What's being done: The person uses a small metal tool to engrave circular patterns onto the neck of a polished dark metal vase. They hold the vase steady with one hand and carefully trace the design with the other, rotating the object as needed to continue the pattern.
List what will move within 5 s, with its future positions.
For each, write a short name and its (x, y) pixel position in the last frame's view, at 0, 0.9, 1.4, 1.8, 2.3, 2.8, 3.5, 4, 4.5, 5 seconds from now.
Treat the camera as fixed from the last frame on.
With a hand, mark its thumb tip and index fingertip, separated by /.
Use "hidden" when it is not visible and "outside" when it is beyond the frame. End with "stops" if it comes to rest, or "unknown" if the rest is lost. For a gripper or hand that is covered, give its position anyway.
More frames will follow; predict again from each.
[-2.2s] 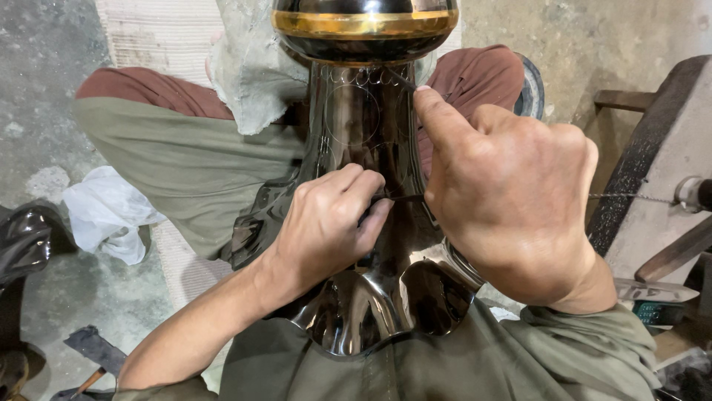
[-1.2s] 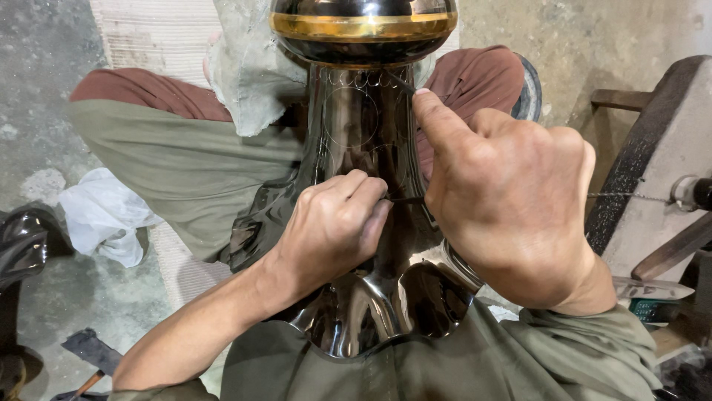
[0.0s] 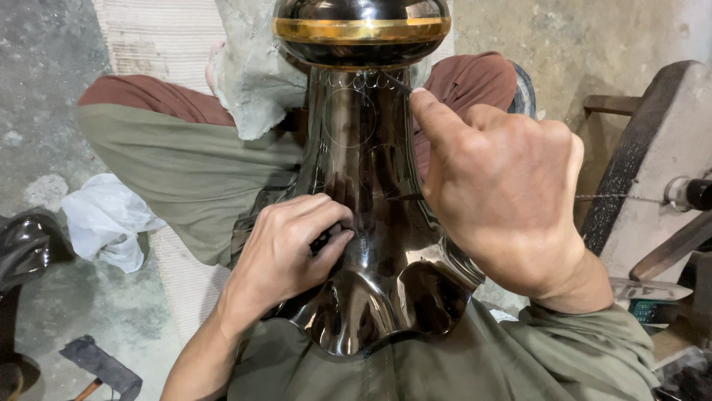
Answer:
dark glossy vase with gold band and ruffled rim: (360, 178) (360, 179) (351, 180) (351, 180) (357, 182) (358, 183) (349, 182) (334, 179) (261, 152) (251, 120)
large metal divider compass: (416, 197) (419, 196) (572, 116) (486, 148) (453, 185) (441, 189) (561, 136) (504, 182) (553, 134) outside
small dark metal engraving tool: (325, 237) (309, 237) (184, 296) (189, 279) (283, 241) (266, 248) (214, 322) hidden hidden hidden
left hand: (347, 238)/(342, 221) (337, 239)/(328, 222) (140, 291)/(181, 280) (215, 252)/(216, 257) (324, 222)/(307, 226) (309, 224)/(294, 232) (196, 320)/(209, 301) (334, 333)/(326, 311) (285, 296)/(293, 251) (237, 246)/(210, 159)
right hand: (443, 120)/(418, 91) (445, 113)/(416, 89) (578, 88)/(580, 66) (490, 123)/(479, 98) (464, 120)/(439, 90) (461, 117)/(430, 97) (573, 107)/(577, 80) (524, 174)/(514, 160) (603, 151)/(566, 105) outside

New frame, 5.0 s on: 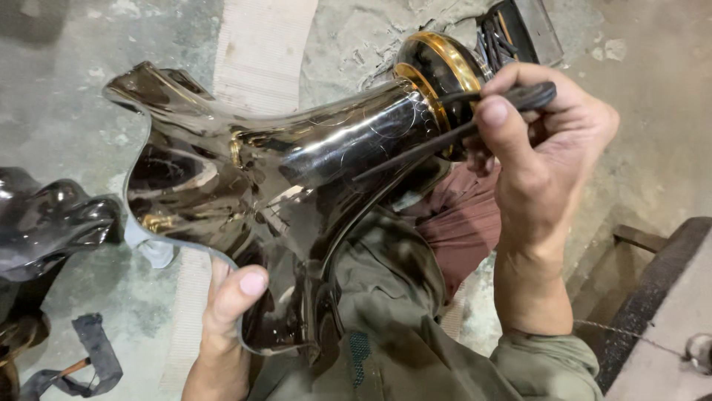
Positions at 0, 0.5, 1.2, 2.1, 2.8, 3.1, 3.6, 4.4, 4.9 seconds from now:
dark glossy vase with gold band and ruffled rim: (306, 178) (305, 179) (302, 173) (298, 171) (293, 168) (293, 168) (290, 165) (293, 165) (300, 165)
large metal divider compass: (467, 125) (443, 128) (413, 137) (414, 132) (419, 133) (417, 126) (426, 135) (431, 134) (438, 129)
left hand: (263, 272)/(266, 199) (270, 283)/(268, 207) (266, 285)/(275, 212) (256, 266)/(264, 186) (235, 236)/(243, 167) (239, 233)/(203, 150) (217, 170)/(109, 80) (165, 137)/(146, 149) (120, 33)/(127, 65)
right hand: (494, 96)/(480, 95) (445, 100)/(462, 102) (418, 110)/(460, 118) (382, 131)/(462, 101) (387, 129)/(471, 101) (383, 123)/(464, 91) (391, 134)/(481, 108) (396, 131)/(482, 109) (403, 122)/(493, 108)

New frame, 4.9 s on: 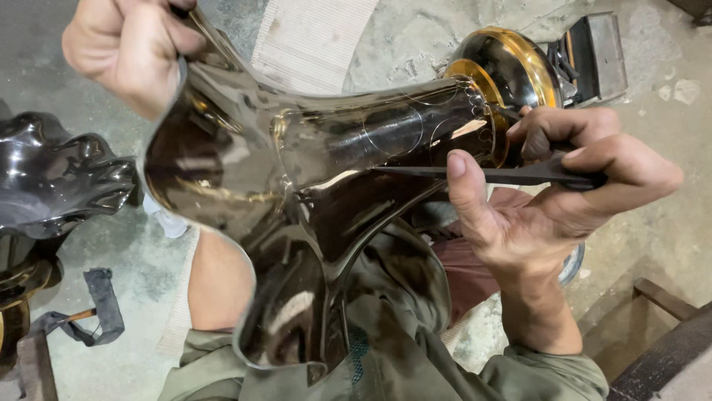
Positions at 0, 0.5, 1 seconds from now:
dark glossy vase with gold band and ruffled rim: (334, 167) (331, 167) (336, 186)
large metal divider compass: (501, 175) (498, 171) (480, 134)
left hand: (171, 4)/(174, 41) outside/(168, 2) (163, 52)/(179, 62)
right hand: (461, 158)/(572, 167) (462, 150)/(571, 157) (441, 132)/(549, 106)

